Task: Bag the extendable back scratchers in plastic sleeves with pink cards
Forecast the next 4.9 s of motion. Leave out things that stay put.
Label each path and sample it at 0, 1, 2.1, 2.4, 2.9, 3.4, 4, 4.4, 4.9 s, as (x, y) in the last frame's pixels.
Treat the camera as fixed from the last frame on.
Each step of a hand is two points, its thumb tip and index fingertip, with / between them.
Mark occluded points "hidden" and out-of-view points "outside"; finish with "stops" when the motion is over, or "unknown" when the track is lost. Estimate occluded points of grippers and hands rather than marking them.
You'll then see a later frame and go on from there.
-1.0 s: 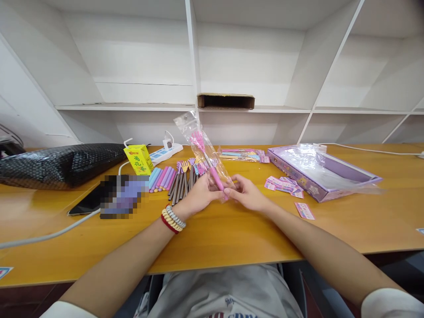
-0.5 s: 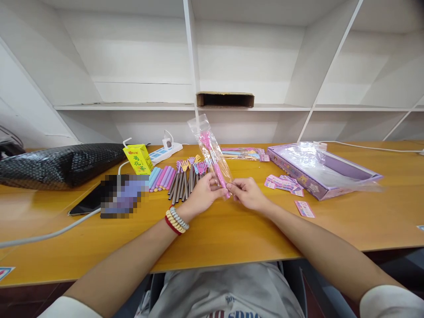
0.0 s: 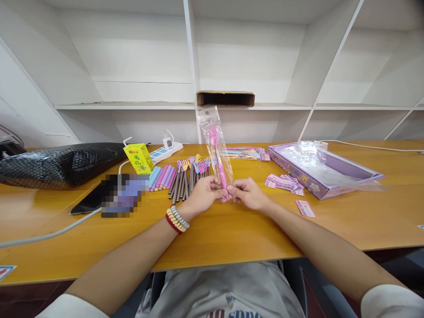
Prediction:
pink back scratcher in clear sleeve: (217, 156) (220, 160) (225, 157) (229, 164) (232, 171) (234, 174) (234, 172) stops
pink label card: hidden hidden hidden (271, 178) (266, 157) (261, 157) stops
left hand: (233, 194)/(224, 189) (231, 196)/(222, 191) (221, 187)/(217, 177) (220, 187)/(221, 181) (214, 187)/(218, 183) (217, 190)/(220, 190) (215, 188)/(219, 183) stops
right hand: (228, 188)/(232, 199) (229, 192)/(241, 201) (262, 173)/(267, 175) (269, 180)/(275, 177) (266, 162)/(267, 165) (258, 160)/(262, 165) (268, 156)/(271, 159) (269, 154)/(274, 159) (260, 161)/(268, 165)

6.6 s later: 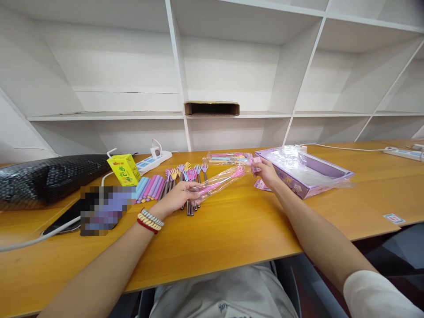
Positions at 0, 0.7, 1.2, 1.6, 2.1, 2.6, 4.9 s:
pink back scratcher in clear sleeve: (223, 181) (223, 180) (223, 179) (223, 180) (222, 179) (224, 181) (229, 156)
pink label card: (254, 163) (251, 164) (249, 166) (248, 167) (246, 166) (250, 168) (247, 155)
left hand: (203, 196)/(209, 192) (203, 195)/(209, 191) (204, 195)/(209, 191) (204, 195)/(209, 191) (204, 193)/(209, 192) (205, 197)/(211, 192) (214, 157)/(213, 158)
right hand: (253, 164)/(253, 165) (252, 166)/(251, 164) (250, 168)/(252, 167) (249, 169)/(252, 167) (256, 157)/(251, 165) (247, 172)/(248, 171) (245, 159)/(247, 158)

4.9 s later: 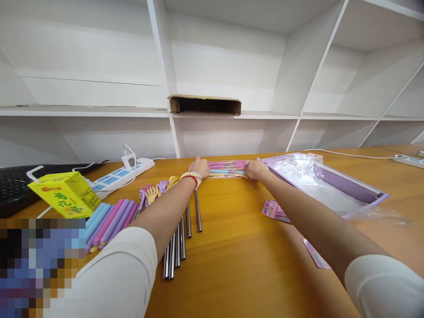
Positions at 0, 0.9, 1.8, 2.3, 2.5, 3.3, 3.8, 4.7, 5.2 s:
pink-claw metal back scratcher: hidden hidden (177, 217) (178, 216) (177, 219) (179, 217) (179, 216) (178, 217) (178, 207)
left hand: (209, 167)/(208, 168) (184, 213)/(187, 206) (180, 223)/(179, 213) (180, 224)/(173, 222) (183, 225)/(170, 230) (178, 226)/(169, 232) (177, 225)/(171, 226) (181, 225)/(171, 230) (177, 218)/(172, 227)
right hand: (247, 169)/(249, 168) (265, 213)/(264, 198) (260, 207)/(265, 198) (261, 207)/(263, 200) stops

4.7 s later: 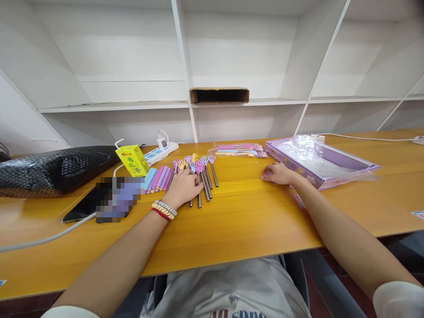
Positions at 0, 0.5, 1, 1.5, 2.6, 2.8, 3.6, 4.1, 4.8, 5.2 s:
pink-claw metal back scratcher: (199, 178) (200, 171) (191, 150) (217, 168) (221, 179) stops
clear plastic sleeve: hidden hidden hidden hidden hidden hidden hidden (340, 172) (254, 171) (239, 165)
left hand: (202, 183)/(195, 187) (199, 178)/(196, 184) (193, 166)/(193, 165) (208, 177)/(206, 177) (211, 182)/(205, 186) (211, 183)/(205, 186) (210, 182)/(205, 185) (210, 183)/(205, 185) (209, 182)/(205, 184) (208, 181)/(206, 181)
right hand: (262, 177)/(264, 172) (262, 177)/(264, 172) (275, 180)/(273, 173) (265, 178)/(260, 172) (260, 175)/(261, 175) (289, 154)/(289, 154) (315, 167)/(323, 161) (317, 157)/(319, 156) (249, 177)/(249, 178) (250, 177)/(250, 169)

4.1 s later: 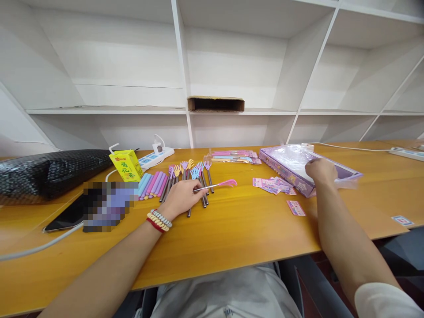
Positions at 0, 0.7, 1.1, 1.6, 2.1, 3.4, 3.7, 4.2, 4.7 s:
pink-claw metal back scratcher: (217, 185) (217, 184) (215, 183) (216, 177) (218, 176) (236, 190) (236, 190) (243, 184) (244, 183)
clear plastic sleeve: (329, 179) (249, 178) (234, 172) (259, 150) (245, 175) (245, 186) (250, 184) (250, 188) (250, 189)
left hand: (206, 189)/(201, 192) (206, 188)/(201, 191) (204, 187)/(202, 188) (204, 185)/(203, 186) (206, 185)/(205, 186) (206, 189)/(206, 187) (202, 187)/(203, 185) (177, 179)/(178, 179) (160, 178)/(152, 181)
right hand: (308, 165)/(309, 164) (244, 183)/(245, 185) (246, 184)/(245, 176) (262, 165)/(267, 163) (244, 180)/(244, 167) (242, 176)/(243, 181) (242, 177)/(250, 184) (247, 170)/(248, 176) (247, 168)/(250, 173)

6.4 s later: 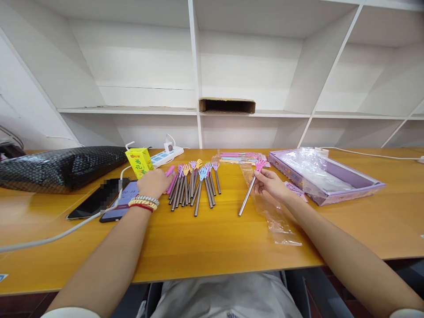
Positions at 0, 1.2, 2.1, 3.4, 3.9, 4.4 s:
pink-claw metal back scratcher: (252, 186) (249, 178) (245, 180) (242, 189) (237, 197) (240, 195)
pink handle grip: (169, 172) (219, 190) (213, 189) (216, 192) (221, 198) (223, 198)
left hand: (176, 172)/(161, 179) (220, 192)/(225, 183) (217, 190)/(217, 191) (217, 193)/(220, 188) (222, 202)/(222, 196) (223, 202)/(225, 200)
right hand: (254, 173)/(257, 179) (261, 170)/(261, 171) (260, 172)/(262, 166) (250, 187)/(257, 192) (242, 195)/(249, 200) (245, 197)/(247, 198)

